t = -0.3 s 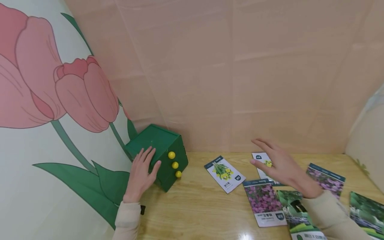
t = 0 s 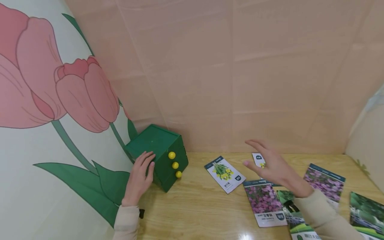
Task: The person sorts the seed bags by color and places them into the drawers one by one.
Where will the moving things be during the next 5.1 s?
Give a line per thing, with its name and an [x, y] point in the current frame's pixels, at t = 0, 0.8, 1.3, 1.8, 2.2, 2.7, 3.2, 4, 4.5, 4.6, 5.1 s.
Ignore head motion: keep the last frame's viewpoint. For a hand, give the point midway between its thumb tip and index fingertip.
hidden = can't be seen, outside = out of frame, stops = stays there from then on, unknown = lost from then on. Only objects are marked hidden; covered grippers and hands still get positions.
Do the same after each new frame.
right hand: [252, 151] [236, 151] [225, 152] [216, 152] [207, 153] [200, 154] [191, 157] [182, 157] [179, 157] stops

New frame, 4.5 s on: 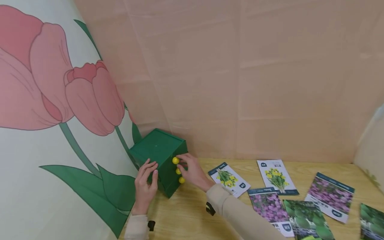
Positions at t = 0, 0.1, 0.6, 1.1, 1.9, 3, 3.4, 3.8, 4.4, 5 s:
green drawer with yellow knob: [174, 156] [174, 156] [173, 156] [174, 157] [176, 157] [176, 159] [178, 160] [178, 160] [179, 162] [180, 164]
right hand: [183, 162] [182, 161] [181, 161] [183, 162] [186, 164] [189, 166] [190, 167] [192, 168] [195, 170] [197, 171]

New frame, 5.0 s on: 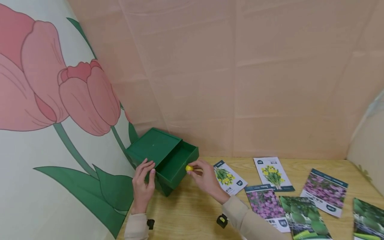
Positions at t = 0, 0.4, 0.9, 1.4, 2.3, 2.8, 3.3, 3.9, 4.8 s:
green drawer with yellow knob: [178, 163] [178, 163] [180, 164] [181, 165] [183, 167] stops
left hand: [161, 167] [161, 167] [161, 167] [161, 168] [161, 167] [161, 167] [161, 167] [161, 167] [163, 177]
right hand: [194, 169] [196, 171] [199, 172] [203, 173] [207, 177] [209, 178] [210, 179] [213, 179] [228, 182]

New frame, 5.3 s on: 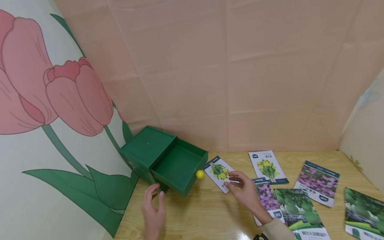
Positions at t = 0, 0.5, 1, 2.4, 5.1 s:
left hand: [168, 188] [188, 197] [202, 187] [213, 177] [215, 170]
right hand: [233, 180] [237, 179] [241, 176] [244, 175] [253, 174]

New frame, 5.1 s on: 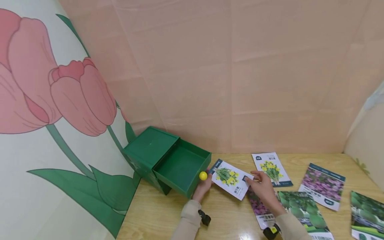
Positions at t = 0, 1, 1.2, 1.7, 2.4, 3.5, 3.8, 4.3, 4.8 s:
white seed packet with yellow flowers: [231, 179] [238, 181] [242, 181] [245, 181] [249, 181] [254, 179] [253, 178] [249, 176] [243, 172]
left hand: [217, 172] [223, 175] [225, 176] [228, 177] [231, 178] [237, 183] [238, 182] [237, 185] [232, 184]
right hand: [256, 176] [264, 183] [268, 181] [272, 178] [275, 176] [279, 181] [278, 178] [277, 169] [270, 160]

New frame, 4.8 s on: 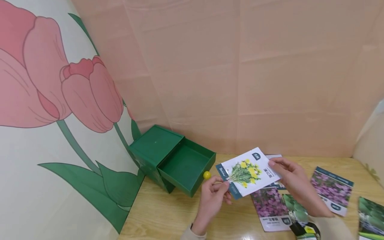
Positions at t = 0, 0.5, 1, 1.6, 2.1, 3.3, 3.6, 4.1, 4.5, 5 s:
white seed packet with yellow flowers: [248, 173] [241, 170] [235, 167] [225, 162] [216, 159] [199, 157] [195, 158] [190, 159] [186, 159] [185, 160]
left hand: [237, 184] [233, 184] [228, 183] [220, 180] [213, 178] [197, 175] [193, 175] [188, 175] [184, 175] [183, 175]
right hand: [275, 162] [269, 156] [262, 151] [252, 145] [242, 142] [224, 140] [219, 141] [214, 143] [211, 144] [208, 144]

